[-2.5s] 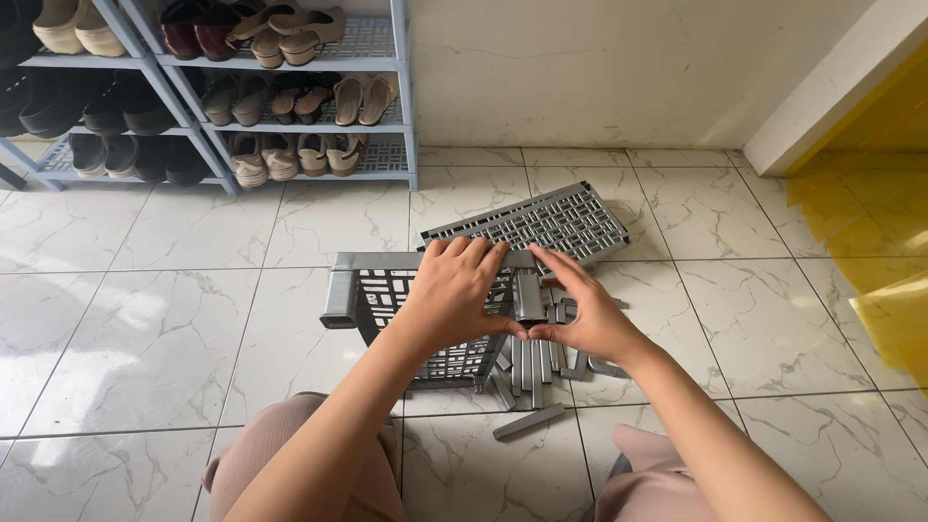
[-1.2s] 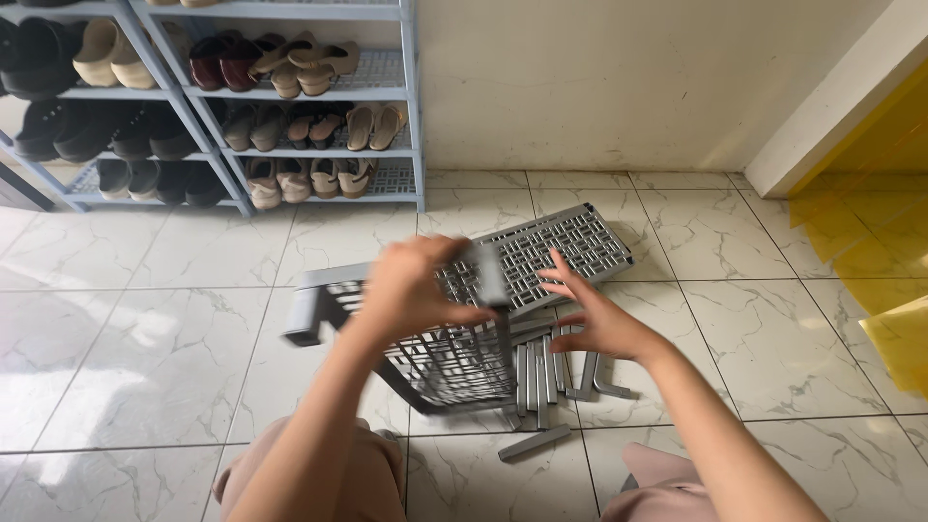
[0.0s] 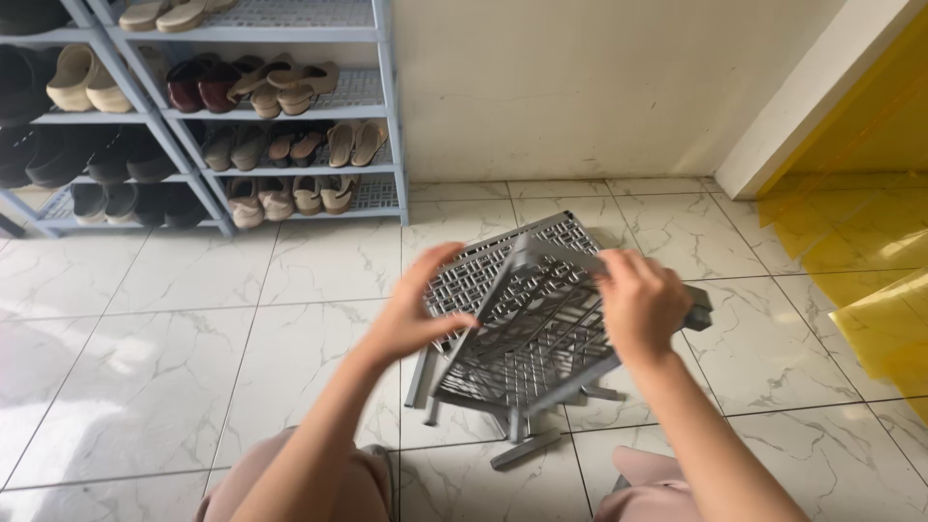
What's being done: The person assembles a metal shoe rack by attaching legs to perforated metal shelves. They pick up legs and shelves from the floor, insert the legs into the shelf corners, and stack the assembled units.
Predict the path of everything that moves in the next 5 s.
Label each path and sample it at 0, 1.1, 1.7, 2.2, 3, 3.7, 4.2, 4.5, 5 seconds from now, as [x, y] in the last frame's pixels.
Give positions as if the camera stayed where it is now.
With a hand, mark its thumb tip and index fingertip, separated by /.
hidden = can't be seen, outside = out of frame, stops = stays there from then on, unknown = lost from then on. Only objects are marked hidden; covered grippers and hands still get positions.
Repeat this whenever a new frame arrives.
gray perforated shelf: [539, 331] [446, 346] [463, 340] [446, 334] [447, 303] [444, 305] [439, 320] [406, 348] [400, 351]
short gray square leg: hidden hidden hidden hidden hidden [576, 343] [549, 248] [534, 287] [507, 297]
left hand: [473, 323]/[455, 250] [390, 286]/[373, 224] [429, 300]/[420, 251] [492, 308]/[473, 250] [421, 294]/[407, 242] [418, 292]/[403, 240] [481, 277]/[457, 232] [485, 280]/[455, 243] [512, 328]/[465, 254]
right hand: [601, 272]/[604, 258] [531, 297]/[526, 281] [540, 286]/[538, 279] [539, 339]/[535, 305] [562, 357]/[566, 336] [562, 354]/[566, 350] [558, 245]/[562, 230] [539, 296]/[533, 270] [513, 324]/[506, 295]

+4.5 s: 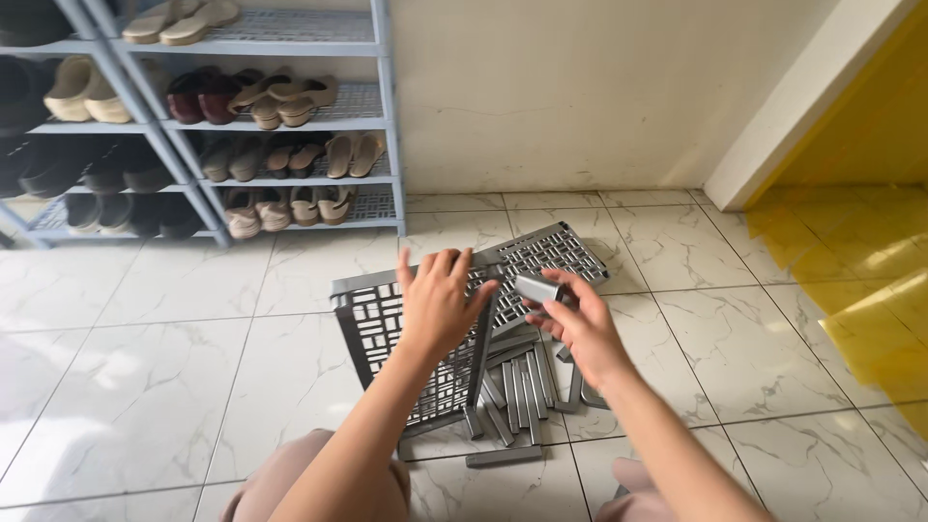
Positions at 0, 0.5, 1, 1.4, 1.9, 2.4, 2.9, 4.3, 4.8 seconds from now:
gray perforated shelf: [418, 348] [413, 351] [417, 345] [428, 351] [430, 355] [431, 357] [431, 348] [516, 298] [515, 278]
short gray square leg: [541, 289] [516, 298] [512, 305] [516, 324] [516, 323] [517, 320] [516, 316] hidden hidden
left hand: [495, 281]/[464, 247] [522, 328]/[475, 256] [514, 340]/[482, 261] [503, 362]/[491, 278] [505, 361]/[491, 281] [508, 360]/[493, 281] [520, 365]/[508, 278] [643, 289]/[632, 270] [629, 268]/[615, 254]
right hand: [546, 297]/[540, 272] [522, 324]/[515, 296] [518, 348]/[530, 262] [514, 367]/[513, 277] [513, 363]/[512, 286] [517, 359]/[514, 287] [520, 353]/[518, 282] [561, 339]/[564, 332] [567, 358]/[580, 358]

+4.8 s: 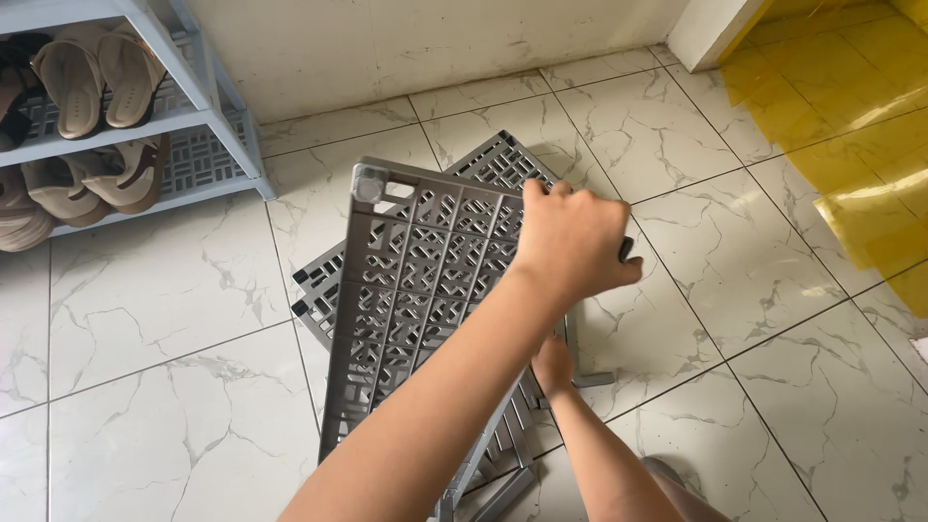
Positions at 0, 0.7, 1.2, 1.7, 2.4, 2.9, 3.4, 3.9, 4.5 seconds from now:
gray perforated shelf: [428, 319] [327, 485] outside outside outside outside outside outside outside
short gray square leg: hidden [516, 316] outside [448, 457] [578, 443] [681, 432] outside outside outside
short gray square leg: hidden hidden [567, 503] [553, 501] outside outside outside outside outside
left hand: [628, 272]/[597, 245] [541, 354]/[497, 282] outside/[350, 466] outside [268, 511]/[220, 445] [315, 499]/[288, 420] outside/[282, 488] outside/[336, 498] outside
right hand: [523, 334]/[538, 327] [507, 264]/[494, 257] outside/[547, 431] outside/[535, 453] outside/[546, 515] outside outside outside outside

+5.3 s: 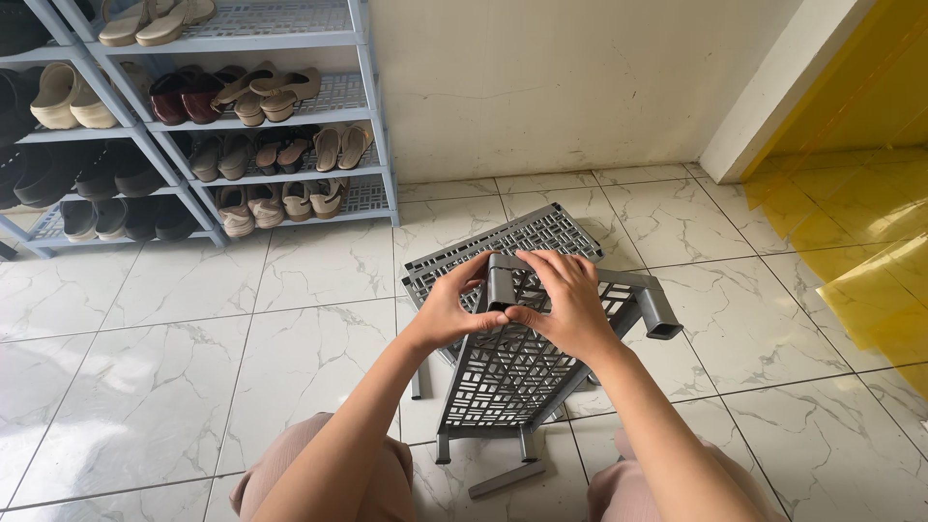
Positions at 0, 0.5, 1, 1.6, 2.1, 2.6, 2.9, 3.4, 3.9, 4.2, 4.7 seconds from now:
gray perforated shelf: [515, 355] [520, 354] [522, 355] [546, 323] [499, 261] [401, 186] [478, 182] [786, 300] [768, 438] [789, 504] outside
short gray square leg: [657, 310] [648, 329] [648, 343] [720, 358] [645, 280] hidden hidden hidden hidden hidden hidden
short gray square leg: [500, 289] [485, 292] [483, 287] [594, 242] [518, 360] hidden hidden hidden hidden hidden hidden
left hand: [503, 317]/[492, 252] [459, 269]/[478, 258] [455, 270]/[479, 258] [413, 271]/[395, 309] [417, 262]/[417, 267] [428, 260]/[394, 228] [476, 257]/[460, 228] [538, 250]/[535, 250] [594, 326]/[578, 302] [607, 383]/[598, 386] [619, 429]/[612, 430]
right hand: [503, 317]/[521, 252] [482, 321]/[510, 257] [479, 318]/[509, 262] [595, 264]/[633, 217] [533, 403]/[538, 291] [602, 275]/[588, 281] [662, 268]/[647, 287] outside outside outside outside

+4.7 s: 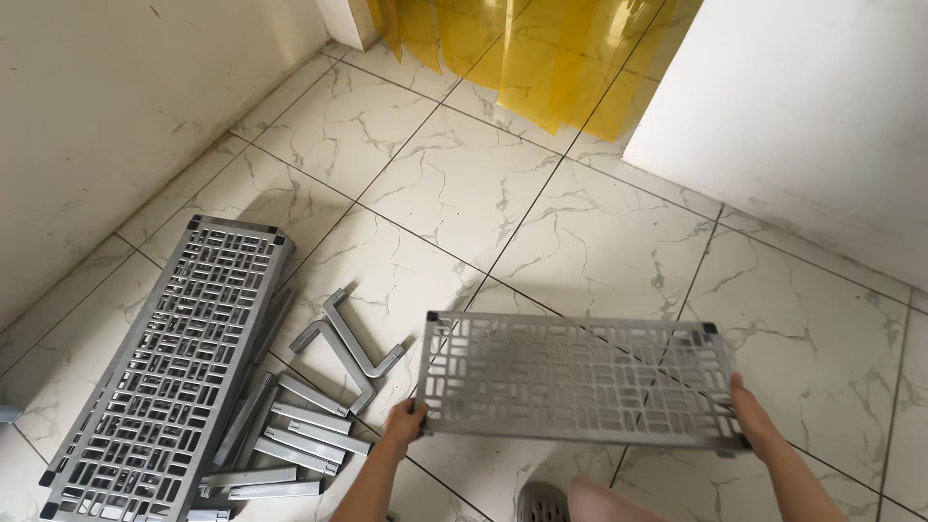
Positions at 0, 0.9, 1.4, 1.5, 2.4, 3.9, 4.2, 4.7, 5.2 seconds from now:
gray perforated shelf: [577, 380] [526, 354] stops
long gray square tube: [322, 436] [322, 436] [322, 436] [322, 436] [398, 379] [391, 378] [392, 381] [386, 389] hidden
long gray square tube: [312, 418] [312, 418] [312, 418] [312, 418] [312, 418] [325, 409] [319, 413] [284, 405] [389, 280]
left hand: [428, 402]/[427, 403] [338, 457]/[310, 426] [345, 462]/[350, 440] [350, 465]/[356, 442] [381, 400]/[369, 376] [347, 450]/[352, 419] [356, 436]/[336, 421] [316, 401]/[293, 396] [366, 340]/[343, 332]
right hand: [733, 365]/[727, 378] [644, 377]/[669, 369] [583, 397]/[585, 374] [577, 404]/[575, 382] [383, 420]/[365, 368] [372, 394]/[386, 375] [377, 395]/[390, 374] [368, 409]/[352, 351] [383, 293]/[383, 269]

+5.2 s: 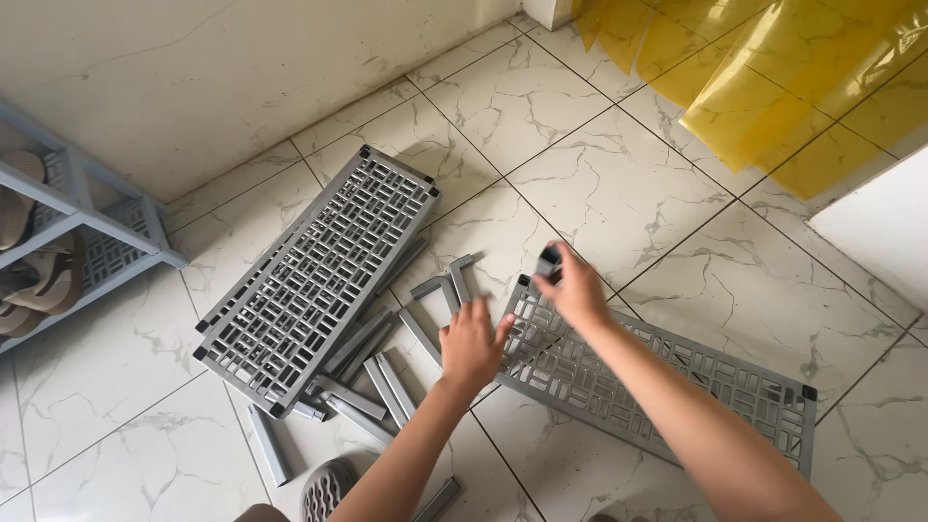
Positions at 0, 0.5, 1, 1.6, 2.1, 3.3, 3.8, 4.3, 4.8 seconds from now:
long gray square tube: [547, 265] [537, 266] [527, 262] [528, 260] [525, 264] stops
pair of long gray square tubes: [390, 389] [390, 389] [390, 389] [390, 389] [390, 389] [390, 389] [387, 395] [394, 386] [395, 340]
left hand: [516, 316]/[488, 298] [544, 342]/[509, 341] [538, 339]/[503, 347] [538, 341]/[502, 357] [537, 340]/[502, 358] [493, 314]/[485, 317] [403, 438]/[389, 412] [430, 424]/[384, 394] [419, 370]/[422, 356]
right hand: [535, 275]/[544, 252] [535, 266]/[543, 239] [526, 262]/[527, 237] [528, 265]/[528, 241] [526, 265]/[531, 243] [530, 272]/[529, 251] [521, 263]/[546, 220] [649, 289]/[655, 280] [580, 291]/[575, 283]

